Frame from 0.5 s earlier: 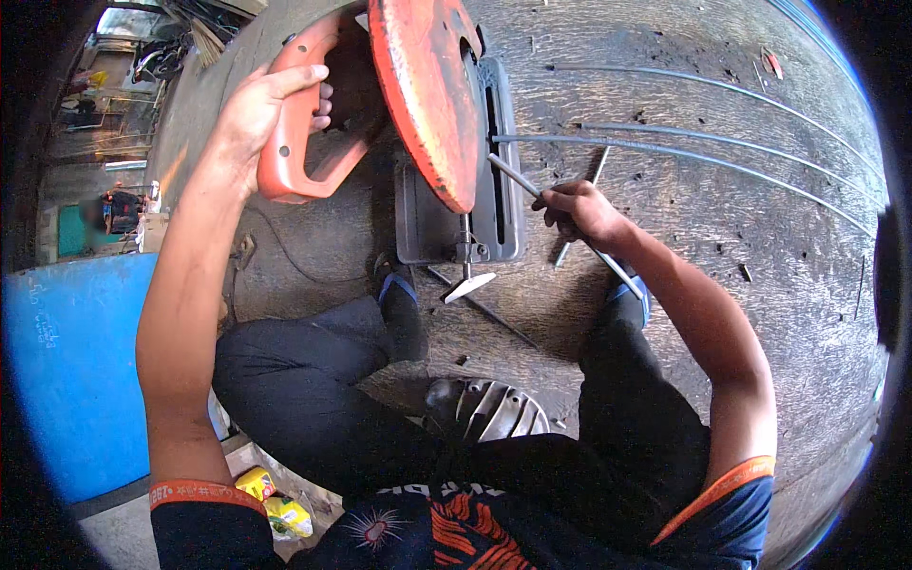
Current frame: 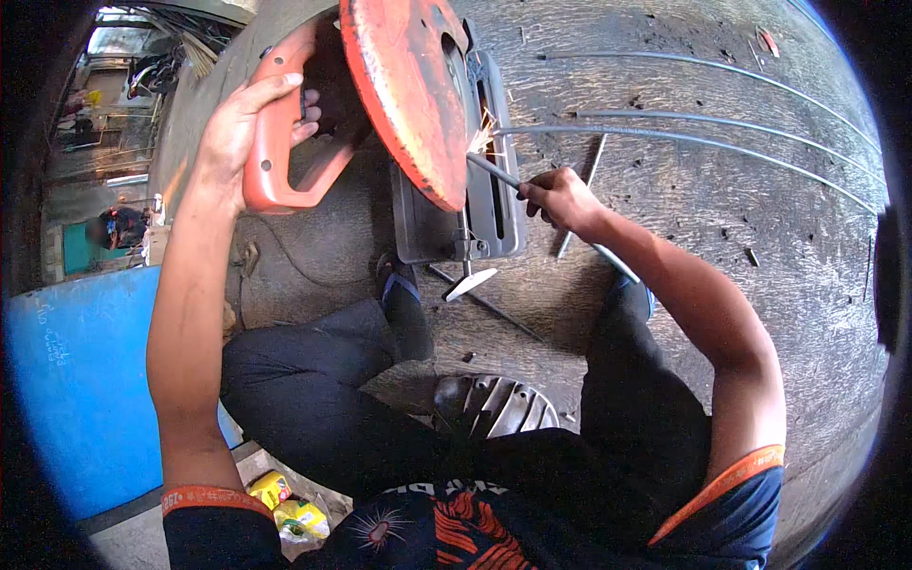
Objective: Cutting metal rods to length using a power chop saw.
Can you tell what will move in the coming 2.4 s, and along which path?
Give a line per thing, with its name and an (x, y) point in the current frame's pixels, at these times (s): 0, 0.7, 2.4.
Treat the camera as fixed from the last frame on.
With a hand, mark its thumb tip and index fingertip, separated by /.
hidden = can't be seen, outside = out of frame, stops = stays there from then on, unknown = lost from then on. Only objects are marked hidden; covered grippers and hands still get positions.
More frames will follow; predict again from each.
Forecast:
short metal rod: (559, 214) (571, 190) (579, 182)
right hand: (523, 189)/(525, 202) (536, 183)/(537, 184) (559, 176)/(558, 162)

